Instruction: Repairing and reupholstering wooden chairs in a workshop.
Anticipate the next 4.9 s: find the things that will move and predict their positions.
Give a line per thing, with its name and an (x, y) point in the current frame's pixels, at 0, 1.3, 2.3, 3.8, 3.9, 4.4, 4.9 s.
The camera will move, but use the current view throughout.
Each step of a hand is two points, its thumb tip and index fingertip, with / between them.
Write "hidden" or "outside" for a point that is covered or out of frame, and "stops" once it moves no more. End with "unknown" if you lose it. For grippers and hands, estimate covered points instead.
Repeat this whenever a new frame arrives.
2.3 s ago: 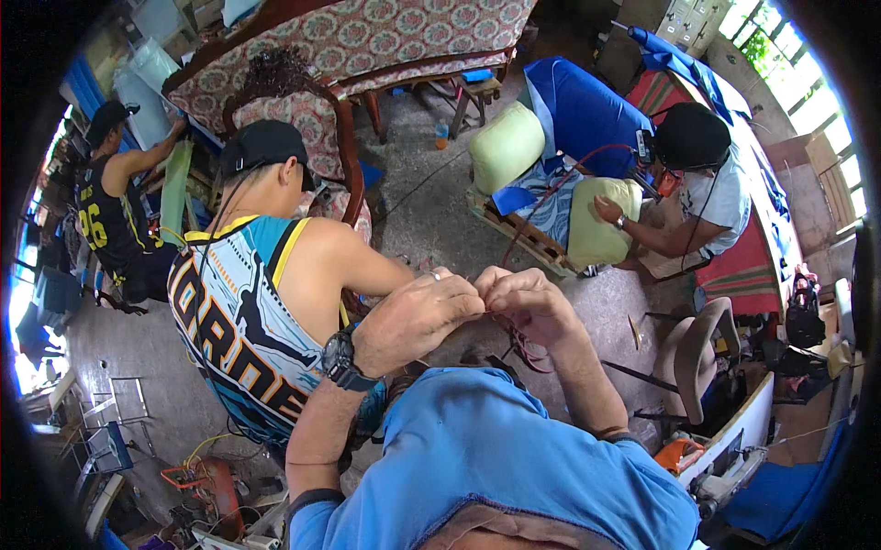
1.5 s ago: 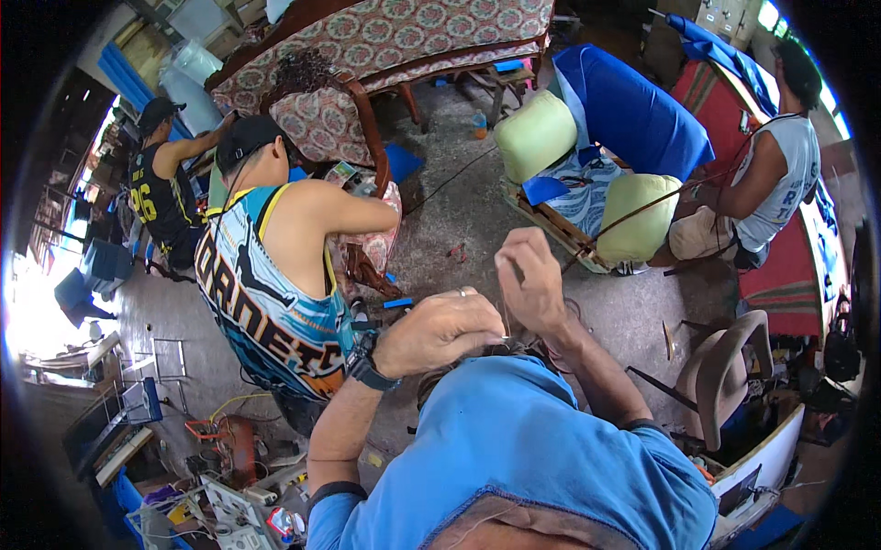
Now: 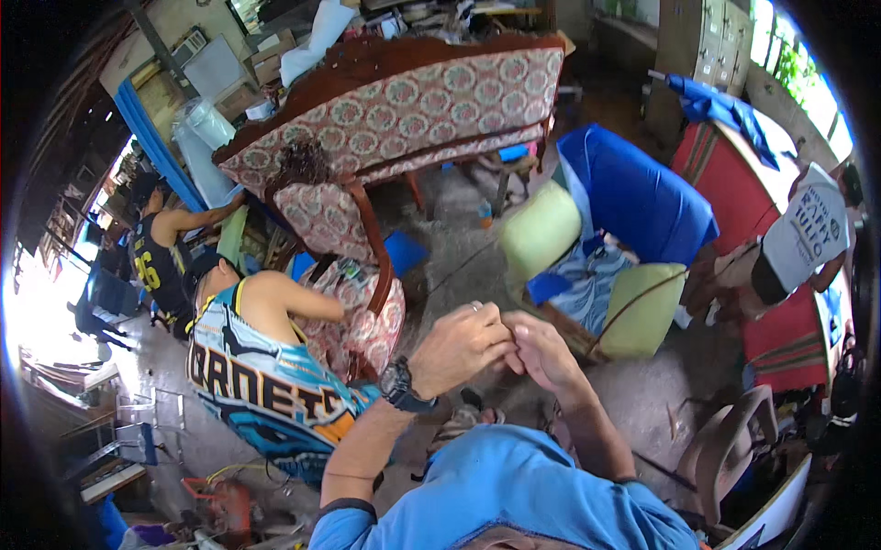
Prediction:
sewing needle with thin thread: (507, 338) (472, 171) hidden (371, 126) (372, 121) (380, 100) (377, 93)
left hand: (510, 353)/(502, 342) (465, 172)/(475, 177) (293, 134)/(298, 135) (336, 107)/(343, 112) (339, 100)/(341, 105) (376, 99)/(379, 101) (354, 96)/(364, 98)
right hand: (523, 336)/(500, 333) (471, 181)/(470, 187) (428, 130)/(430, 132) (440, 52)/(441, 56) (441, 58)/(442, 61) (394, 98)/(395, 98) (385, 90)/(388, 96)

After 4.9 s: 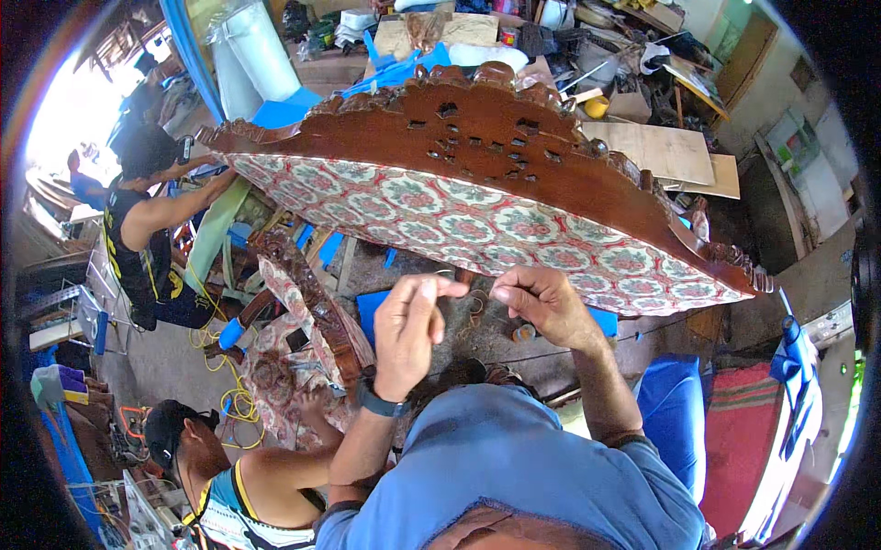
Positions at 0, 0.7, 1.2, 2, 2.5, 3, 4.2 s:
sewing needle with thin thread: (479, 291) (497, 285) (483, 293) (489, 303) (458, 306) (451, 297) (447, 321)
left hand: (426, 281)/(447, 287) (477, 281)/(479, 285) (449, 271)/(450, 275) (477, 318)/(476, 314) (444, 306)/(442, 307) (436, 292)/(438, 297) (418, 337)/(430, 345)
right hand: (500, 292)/(498, 299) (521, 290)/(515, 299) (509, 314)/(506, 316) (493, 289)/(483, 281) (477, 312)/(479, 309) (473, 308)/(484, 305) (502, 296)/(499, 290)

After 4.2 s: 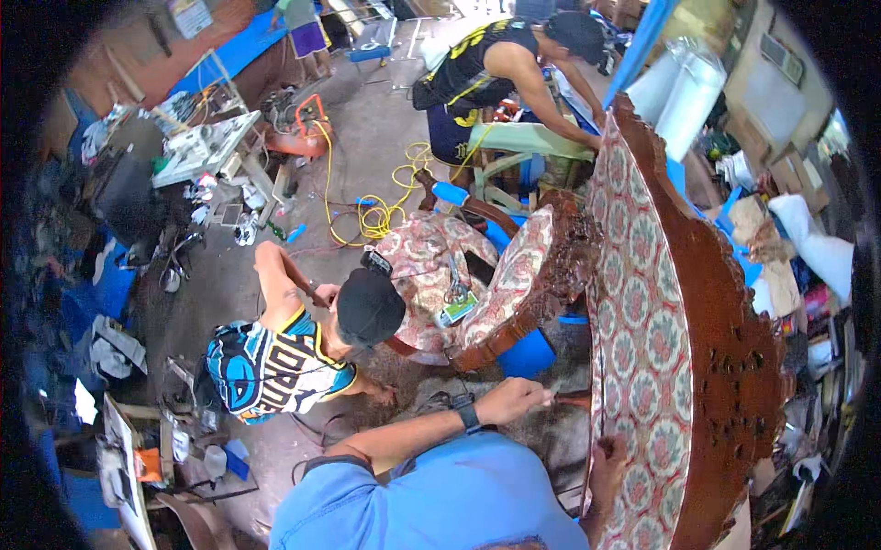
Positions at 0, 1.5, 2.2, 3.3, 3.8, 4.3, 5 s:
sewing needle with thin thread: (567, 410) hidden hidden (541, 385) (653, 306) hidden hidden
left hand: (552, 394)/(544, 405) (517, 344)/(514, 336) (475, 334)/(483, 325) (425, 331)/(430, 328) (473, 302)/(474, 302) (460, 306)/(460, 310) (467, 249)/(471, 254)
right hand: (599, 447)/(603, 442) (613, 421)/(611, 422) (615, 442)/(614, 441) (573, 367)/(569, 368) (672, 254)/(670, 252) (707, 225)/(706, 222) (572, 245)/(568, 245)

